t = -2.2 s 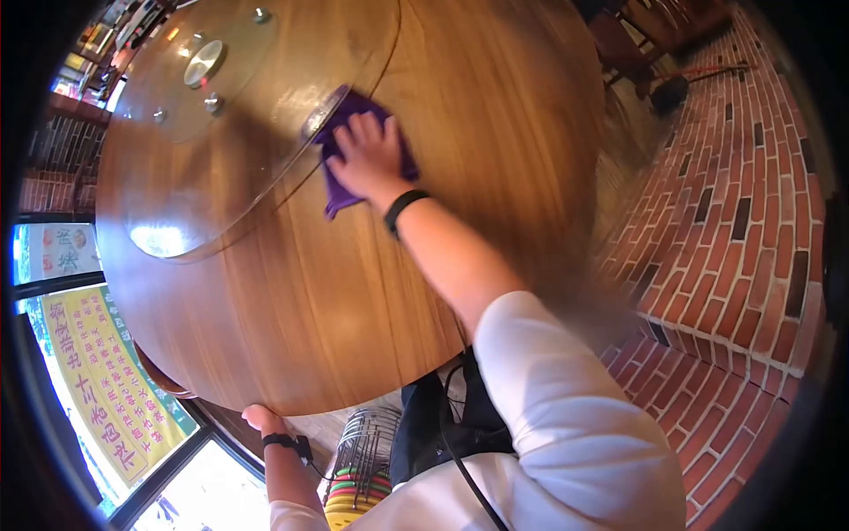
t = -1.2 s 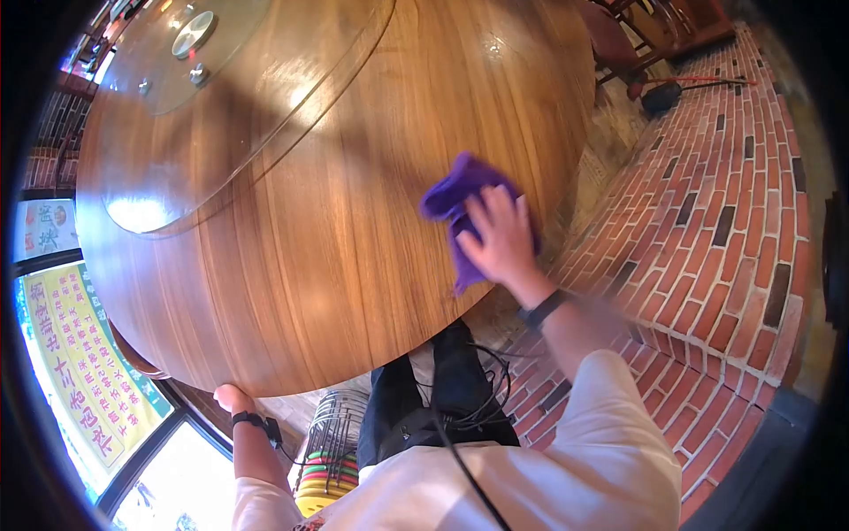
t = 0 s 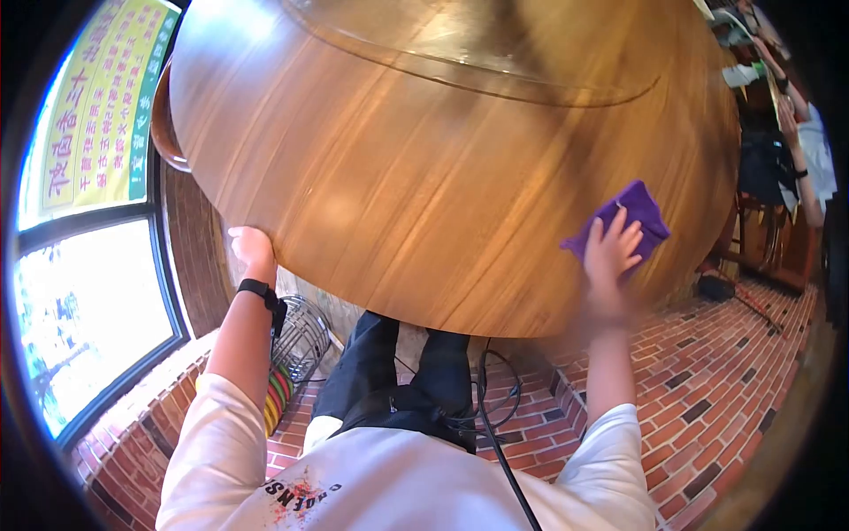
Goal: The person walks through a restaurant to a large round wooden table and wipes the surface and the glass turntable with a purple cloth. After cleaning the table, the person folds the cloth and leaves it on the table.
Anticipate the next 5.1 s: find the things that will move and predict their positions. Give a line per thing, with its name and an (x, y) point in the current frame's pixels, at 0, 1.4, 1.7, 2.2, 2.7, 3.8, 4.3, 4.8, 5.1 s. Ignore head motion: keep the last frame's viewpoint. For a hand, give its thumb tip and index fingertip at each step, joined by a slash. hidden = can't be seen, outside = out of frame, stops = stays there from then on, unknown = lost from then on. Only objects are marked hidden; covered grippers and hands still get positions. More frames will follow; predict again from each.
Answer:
purple cloth: (624, 230) (423, 122) (412, 136) (591, 212) (661, 250) (604, 127) (586, 112) (615, 126) (648, 121)
left hand: (241, 230)/(237, 232) (232, 226)/(258, 232) (253, 224)/(254, 231) (236, 227)/(252, 216) (341, 282)/(351, 267) (336, 300)/(345, 281) (340, 302)/(350, 293) (335, 300)/(346, 288) (335, 304)/(344, 299)
right hand: (595, 221)/(622, 210) (385, 133)/(410, 98) (383, 163)/(400, 122) (557, 227)/(579, 198) (644, 260)/(657, 238) (580, 128)/(590, 101) (557, 120)/(565, 90) (591, 123)/(600, 99) (621, 114)/(635, 99)

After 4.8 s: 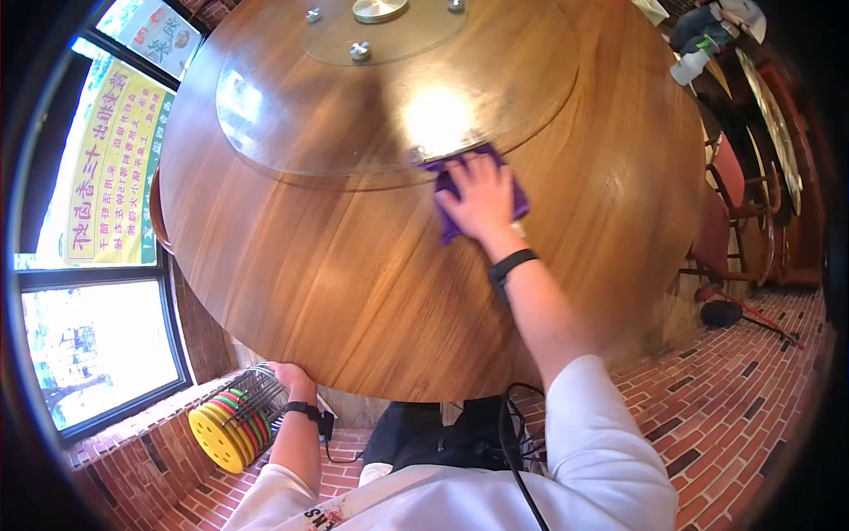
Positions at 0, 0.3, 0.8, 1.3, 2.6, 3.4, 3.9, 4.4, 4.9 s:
purple cloth: (475, 190) (527, 168) (496, 208) (558, 255) (644, 252) (649, 262) (619, 307) (667, 256) (643, 280)
right hand: (443, 196)/(456, 166) (488, 172)/(511, 148) (469, 223)/(482, 190) (528, 282)/(542, 249) (623, 268)/(636, 243) (627, 276)/(644, 254) (589, 328)/(610, 302) (645, 265)/(662, 247) (619, 289)/(640, 269)

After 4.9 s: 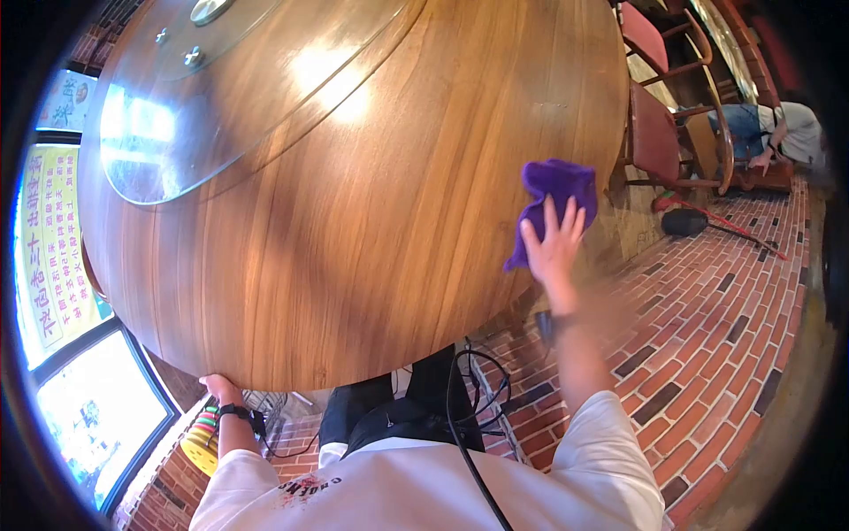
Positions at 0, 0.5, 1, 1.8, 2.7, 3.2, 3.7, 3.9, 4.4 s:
purple cloth: (554, 210) (509, 265) (484, 258) (391, 246) (584, 106) (588, 115) (602, 55) (605, 90) (599, 39)
left hand: (199, 376)/(213, 369) (201, 372)/(210, 364) (214, 372)/(213, 367) (205, 375)/(215, 360) (310, 367)/(322, 348) (311, 375)/(319, 357) (379, 353)/(385, 333) (399, 345)/(403, 325) (384, 364)/(384, 351)
right hand: (524, 226)/(547, 198) (469, 291)/(492, 260) (451, 292)/(466, 250) (374, 281)/(364, 250) (561, 126)/(564, 99) (577, 135)/(575, 109) (590, 70)/(588, 49) (598, 119)/(592, 93) (589, 49)/(587, 30)

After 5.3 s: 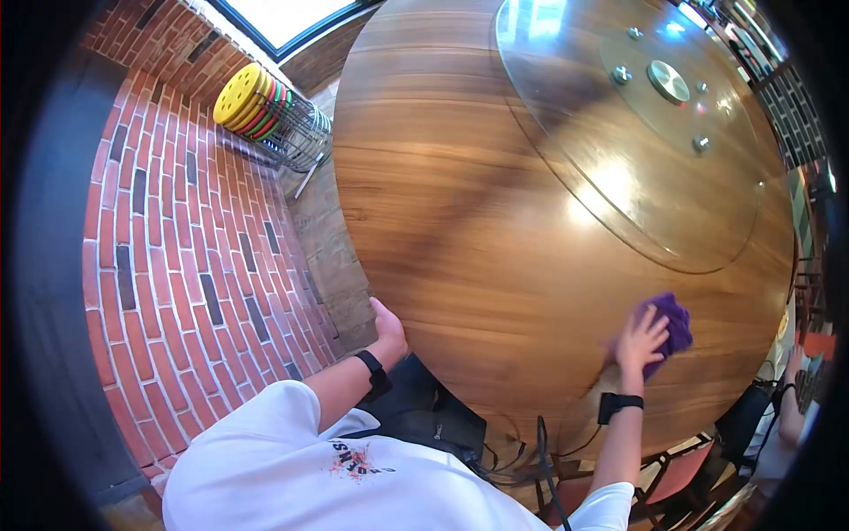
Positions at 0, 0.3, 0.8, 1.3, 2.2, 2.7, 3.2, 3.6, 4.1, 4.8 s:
purple cloth: (658, 333) (588, 266) (672, 307) (583, 206) (634, 367) (700, 406) (691, 412) (733, 385) (740, 389) (756, 353)
left hand: (369, 296)/(390, 300) (370, 297)/(388, 303) (377, 296)/(391, 302) (372, 295)/(387, 300) (377, 299)/(402, 296) (482, 403)/(500, 386) (461, 397)/(471, 381) (473, 413)/(478, 393) (569, 447)/(571, 428) (577, 448)/(557, 442)
right hand: (629, 320)/(653, 309) (552, 268)/(575, 245) (656, 286)/(677, 283) (553, 217)/(571, 195) (609, 387)/(628, 365) (680, 409)/(697, 397) (674, 426)/(688, 410) (722, 389)/(735, 378) (726, 400)/(738, 385) (743, 356)/(755, 345)

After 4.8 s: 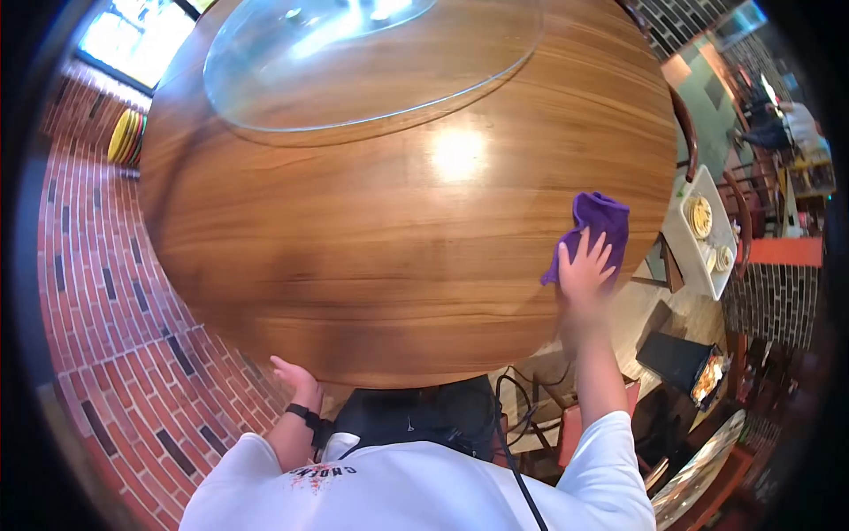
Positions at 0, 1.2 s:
purple cloth: (593, 240) (463, 145)
right hand: (560, 248)/(588, 229) (444, 160)/(443, 140)

